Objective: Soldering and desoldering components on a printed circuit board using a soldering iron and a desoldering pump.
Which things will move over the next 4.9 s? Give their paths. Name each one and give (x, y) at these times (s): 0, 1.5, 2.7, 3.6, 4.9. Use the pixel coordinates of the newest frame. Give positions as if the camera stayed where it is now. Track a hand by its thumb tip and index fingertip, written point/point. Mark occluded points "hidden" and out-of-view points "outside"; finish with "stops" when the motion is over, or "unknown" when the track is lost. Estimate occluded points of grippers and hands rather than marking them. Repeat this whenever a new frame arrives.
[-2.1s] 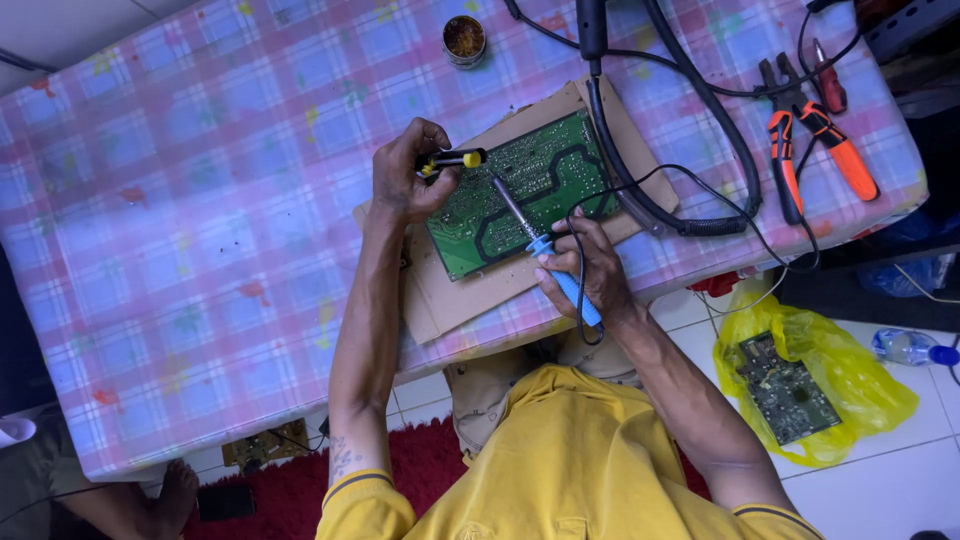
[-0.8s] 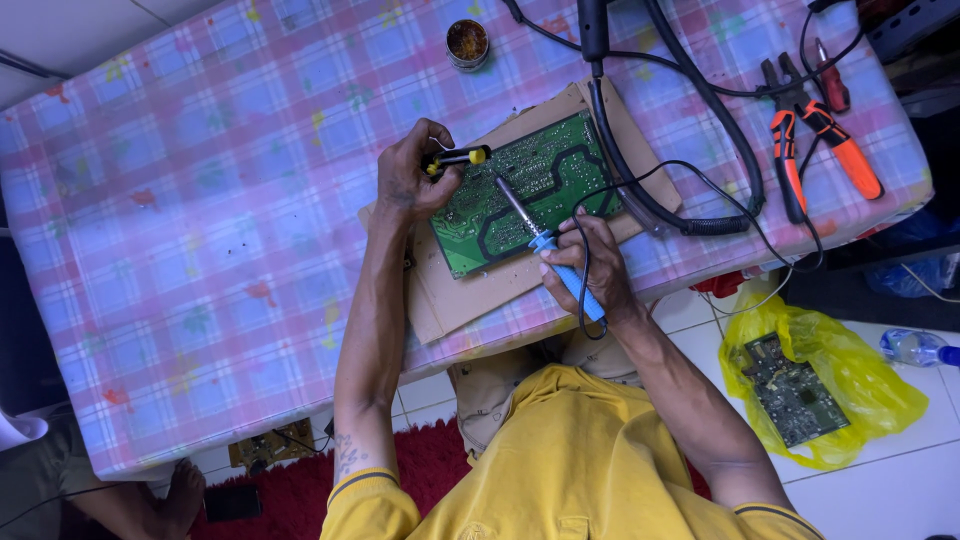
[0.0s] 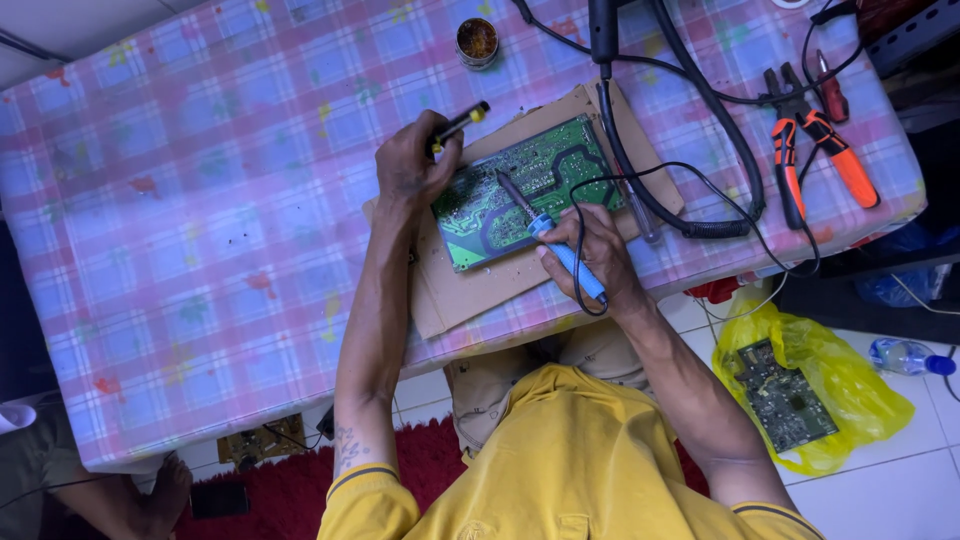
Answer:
blue soldering iron: (547, 234) (547, 236) (597, 220) (766, 28) hidden
black and yellow desoldering pump: (454, 127) (455, 123) (411, 146) (430, 188) (464, 170)
left hand: (455, 138)/(449, 131) (433, 114)/(445, 99) (423, 160)/(396, 125) (431, 191)/(399, 146) (456, 186)/(420, 145)
right hand: (543, 250)/(545, 240) (543, 252)/(545, 238) (604, 221)/(607, 216) (819, 52)/(746, 25) unknown

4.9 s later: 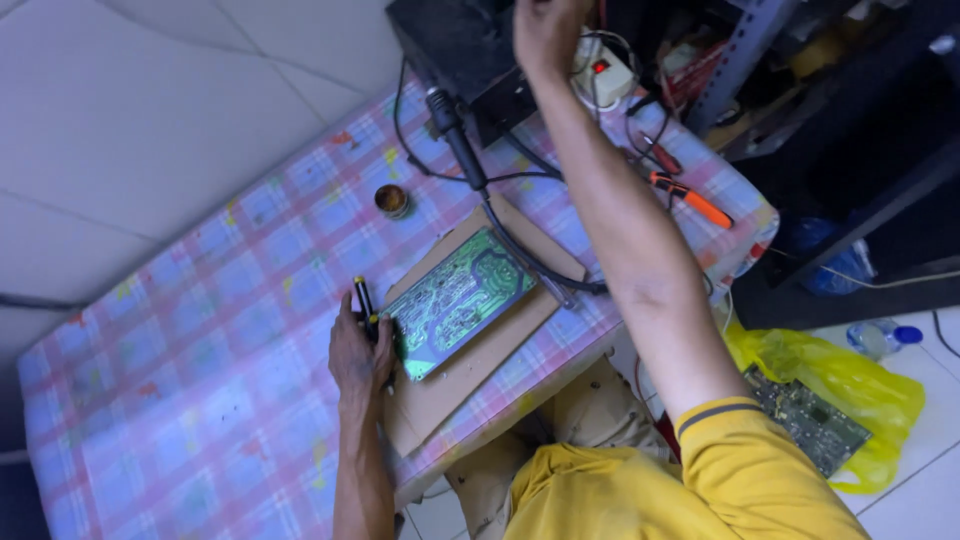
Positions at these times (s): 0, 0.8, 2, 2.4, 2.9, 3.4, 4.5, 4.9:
black and yellow desoldering pump: (367, 312) (330, 359) stops
green and tan circuit board: (458, 301) (436, 322) (453, 304) (455, 313) (453, 330) (466, 327) (477, 327) (474, 325)
screwdriver with red and clear handle: (552, 285) (552, 285) hidden (533, 276) (537, 327) (574, 356) (524, 397) (519, 394)
silver metal heat sink: hidden hidden hidden hidden (444, 336) (464, 340) (480, 345) (480, 345)
left hand: (383, 323)/(348, 297) (534, 340)/(510, 292) (440, 372)/(382, 305) (425, 361)/(389, 305) (406, 373)/(408, 373) (442, 375)/(440, 379) (461, 389)/(464, 377) (457, 389)/(464, 370)

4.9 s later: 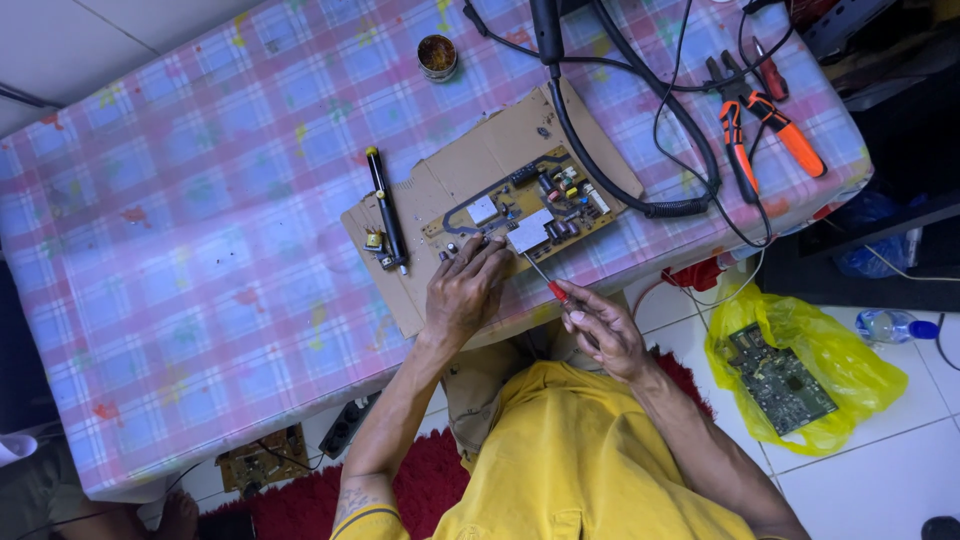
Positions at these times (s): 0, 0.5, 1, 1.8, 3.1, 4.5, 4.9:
screwdriver with red and clear handle: (558, 291) (577, 261) (602, 254) (611, 252) (601, 208) (662, 179) (702, 163)
silver metal heat sink: (530, 231) (527, 223) (534, 216) (534, 230) (525, 210) (613, 204) (648, 170)
left hand: (497, 273)/(508, 256) (504, 265)/(518, 251) (497, 274)/(518, 231) (487, 271)/(509, 248) (486, 271)/(506, 223) (494, 276)/(527, 234) (485, 267)/(521, 234)
right hand: (577, 315)/(562, 283) (600, 293)/(584, 251) (610, 285)/(608, 243) (634, 272)/(609, 241) (606, 241)/(601, 202) (627, 198)/(636, 205) (663, 177)/(669, 183)

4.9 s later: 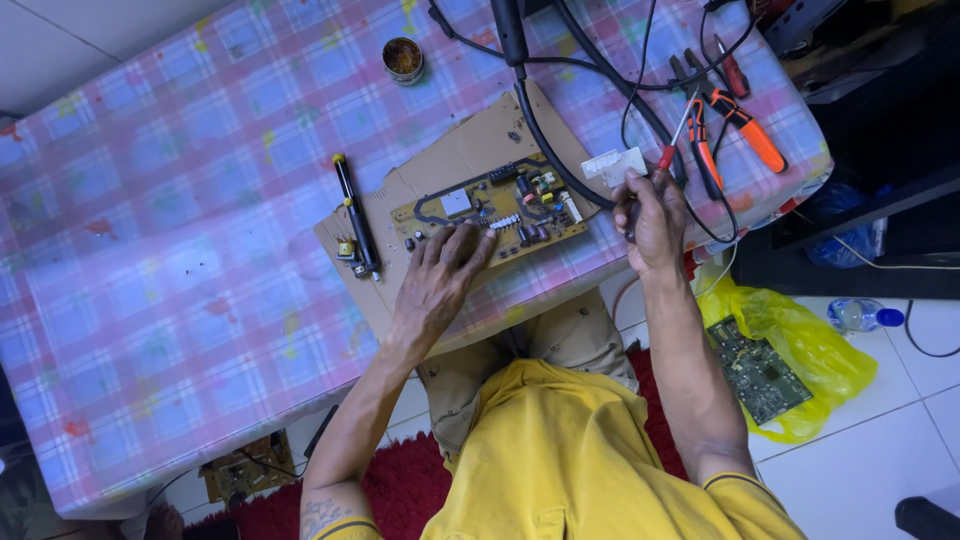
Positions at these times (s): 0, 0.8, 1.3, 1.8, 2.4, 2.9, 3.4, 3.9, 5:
black and yellow desoldering pump: (355, 214) (355, 214) (355, 214) (355, 214) (355, 214) (355, 214) (355, 214) (355, 214) (295, 212)
green and tan circuit board: (489, 213) (468, 214) (459, 208) (463, 234) (451, 209) (448, 210) (451, 211) (445, 218) (449, 212)
screwdriver with red and clear handle: (666, 159) (629, 135) (646, 154) (571, 205) (541, 209) (540, 212) (550, 193) (542, 196) (510, 150)
left hand: (457, 267)/(491, 234) (456, 265)/(475, 252) (424, 268)/(458, 251) (397, 250)/(429, 232) (406, 200)/(419, 163) (408, 203)/(408, 159) (412, 205)/(419, 171) (400, 204)/(408, 169) (321, 174)/(318, 181)
right hand: (629, 173)/(636, 179) (612, 157)/(615, 164) (619, 172)/(626, 147) (548, 218)/(553, 197) (528, 223)/(538, 190) (523, 228)/(538, 195) (541, 220)/(554, 188) (534, 223)/(548, 188) (509, 166)/(509, 136)

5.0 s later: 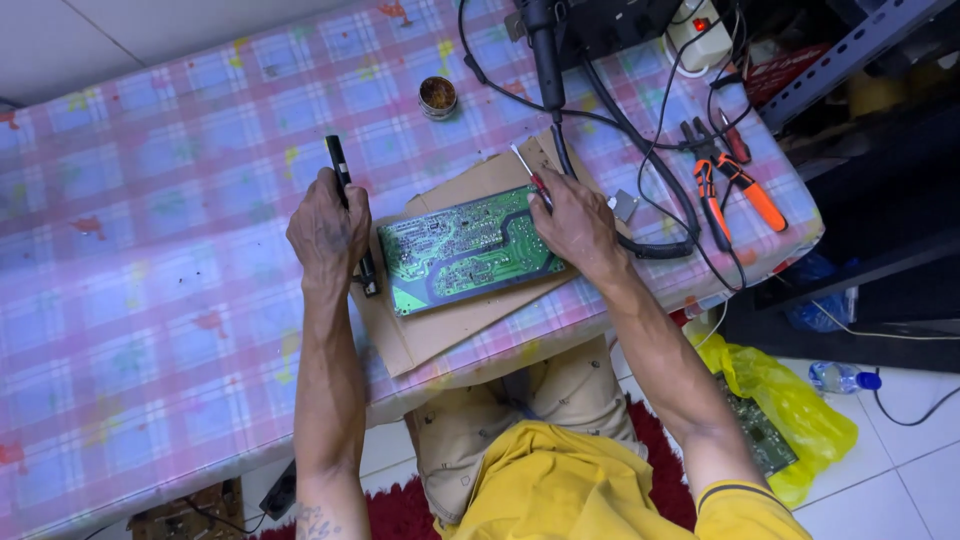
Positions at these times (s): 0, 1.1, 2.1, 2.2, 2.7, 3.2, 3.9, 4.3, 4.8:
blue soldering iron: hidden (620, 171) (581, 238) (578, 239) (500, 68) (477, 67) (587, 245) (581, 254) (590, 252)
black and yellow desoldering pump: (350, 210) (497, 216) (484, 120) (471, 131) (461, 150) (460, 145) (437, 149) (413, 155) (406, 140)
left hand: (348, 190)/(342, 197) (371, 268)/(364, 251) (425, 213)/(423, 188) (432, 214)/(432, 196) (454, 212)/(453, 205) (453, 214)/(453, 204) (418, 207)/(435, 194) (423, 210)/(441, 200) (381, 191)/(411, 193)
right hand: (534, 201)/(534, 174) (634, 206)/(624, 199) (585, 251)/(591, 231) (581, 249)/(587, 230) (493, 74)/(501, 90) (463, 69)/(476, 79) (600, 244)/(597, 235) (596, 255)/(591, 245) (604, 250)/(600, 246)

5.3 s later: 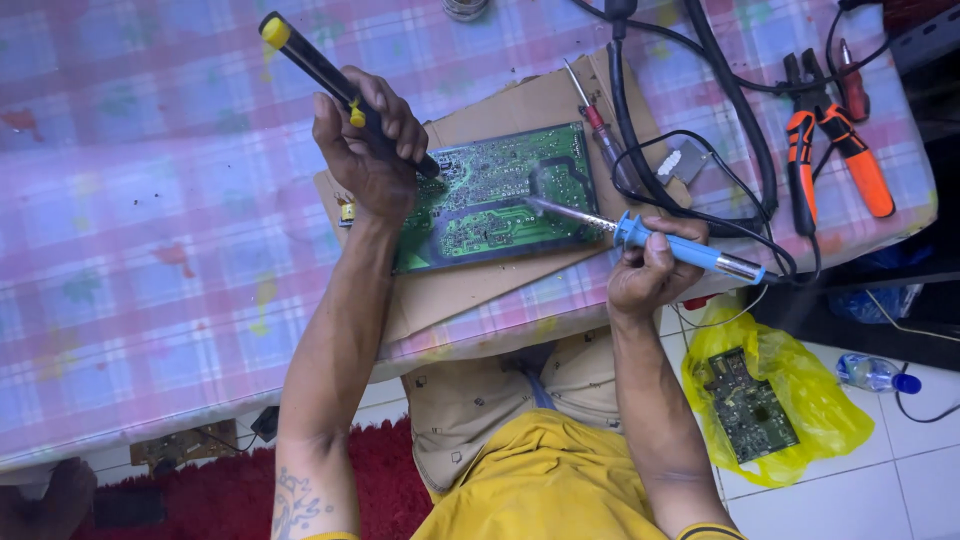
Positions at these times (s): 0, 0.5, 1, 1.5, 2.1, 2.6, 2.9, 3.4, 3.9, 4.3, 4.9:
blue soldering iron: (641, 234) (579, 163) (466, 67) (472, 25) (431, 21) (484, 113) (486, 116) (565, 205) (676, 221) (707, 205) (652, 194)
black and yellow desoldering pump: (345, 96) (450, 143) (420, 66) (413, 28) (378, 28) (444, 111) (448, 114) (536, 213) (547, 254) (570, 220) (662, 223)
green and tan circuit board: (492, 198) (492, 198) (486, 206) (472, 216) stops
pair of small yellow and black transformers: (346, 213) (346, 213) (346, 213) (417, 210) (573, 203) (853, 35) stops
left hand: (323, 96)/(379, 109) (511, 160)/(502, 156) (494, 100)/(471, 131) (494, 52)/(492, 95) (456, 59)/(432, 88) (504, 148)/(466, 177) (506, 150)/(455, 180) (566, 226)/(547, 226) (567, 284)/(559, 227) (572, 209)/(590, 177) (625, 164)/(693, 152)
right hand: (659, 238)/(653, 229) (574, 206)/(597, 156) (435, 219)/(466, 150) (342, 231)/(356, 238) (582, 217)/(573, 195) (835, 38)/(839, 12) (908, 3)/outside (578, 224)/(587, 198) (652, 238)/(692, 206) (689, 220)/(713, 197) (656, 210)/(712, 172)

